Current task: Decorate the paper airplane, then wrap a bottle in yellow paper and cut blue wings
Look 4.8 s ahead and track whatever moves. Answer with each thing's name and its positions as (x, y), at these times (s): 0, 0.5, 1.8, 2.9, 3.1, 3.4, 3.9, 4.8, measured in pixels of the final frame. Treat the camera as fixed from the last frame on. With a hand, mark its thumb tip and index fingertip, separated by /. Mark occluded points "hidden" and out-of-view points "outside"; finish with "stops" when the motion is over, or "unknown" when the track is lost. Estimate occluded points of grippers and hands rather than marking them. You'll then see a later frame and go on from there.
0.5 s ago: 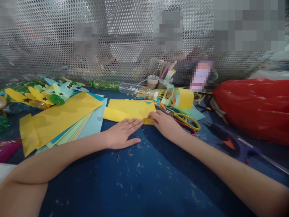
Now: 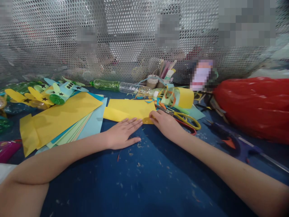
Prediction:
left hand: (142, 140)/(143, 123) (142, 139)/(142, 122) (144, 140)/(141, 122) (143, 139)/(142, 122) (142, 139)/(143, 122) (142, 143)/(136, 123) (145, 148)/(136, 126) (146, 141)/(130, 126)
right hand: (152, 117)/(150, 119) (152, 116)/(151, 118) (142, 127)/(142, 123) (152, 123)/(152, 124) (146, 129)/(147, 128) (148, 129)/(148, 129) stops

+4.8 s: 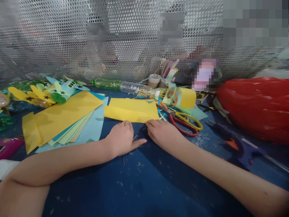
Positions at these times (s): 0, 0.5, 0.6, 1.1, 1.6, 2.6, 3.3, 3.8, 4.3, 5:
creased yellow paper sheet: (132, 110) (132, 110) (132, 110) (133, 111) (132, 110) (131, 111) (129, 112) (129, 112) (151, 67) (143, 95)
left hand: (146, 140)/(131, 125) (136, 130)/(117, 132) (133, 129)/(114, 132) (123, 124)/(109, 131) (137, 141)/(133, 122) (133, 127)/(114, 133) (122, 97)/(112, 109) (115, 88)/(118, 98) (110, 77)/(123, 85) (130, 99)/(132, 96)
right hand: (150, 129)/(148, 128) (150, 129)/(148, 127) (149, 129)/(148, 127) (148, 128)/(148, 128) (145, 127)/(143, 124) (148, 122)/(148, 111) (149, 121)/(147, 115) (149, 121)/(147, 117) (177, 92)/(174, 89) (170, 94)/(167, 102)

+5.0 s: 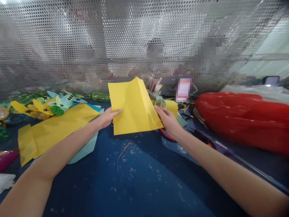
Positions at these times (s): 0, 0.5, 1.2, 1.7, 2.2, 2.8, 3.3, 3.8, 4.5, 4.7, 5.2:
creased yellow paper sheet: (133, 107) (135, 110) (123, 101) (110, 89) (108, 85) (115, 87) stops
scissors with red and yellow handles: (164, 133) (164, 133) (164, 125) (159, 104) (148, 117) (149, 117) stops
left hand: (123, 110)/(125, 108) (122, 111)/(124, 110) (115, 105)/(116, 103) (105, 98)/(105, 95) (103, 95)/(104, 92) (109, 96)/(109, 94) stops
right hand: (153, 106)/(153, 113) (154, 106)/(159, 110) (166, 128)/(171, 129) (159, 103)/(158, 113) (147, 112)/(147, 128) (144, 114)/(145, 127) stops

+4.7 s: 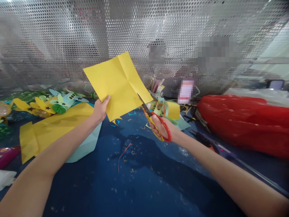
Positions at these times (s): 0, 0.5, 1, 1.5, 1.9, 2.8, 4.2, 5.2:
creased yellow paper sheet: (117, 85) (117, 85) (121, 87) (123, 90) (124, 90) (126, 91) (127, 94) (131, 95)
left hand: (111, 95)/(111, 93) (111, 95)/(111, 94) (113, 96)/(113, 95) (116, 98)/(115, 97) (117, 99)/(117, 98) (119, 99)/(118, 98) (119, 100)/(118, 100) (122, 102)/(122, 101)
right hand: (148, 114)/(154, 127) (147, 113)/(153, 128) (148, 111)/(149, 128) stops

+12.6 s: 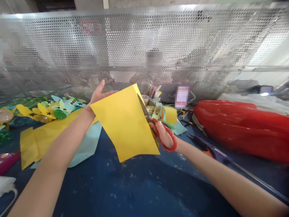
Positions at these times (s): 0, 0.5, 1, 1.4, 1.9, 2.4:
scissors with red and yellow handles: (151, 122) (150, 129) (148, 135) stops
left hand: (103, 81)/(122, 92) (118, 106)/(129, 83) (113, 108)/(125, 89) (103, 83)/(115, 81) (102, 86)/(114, 83) (106, 87)/(118, 83)
right hand: (153, 120)/(144, 131) (150, 130)/(154, 145) (157, 153)/(150, 152) (153, 152)/(144, 151) (152, 147)/(150, 151) (152, 145)/(153, 150)

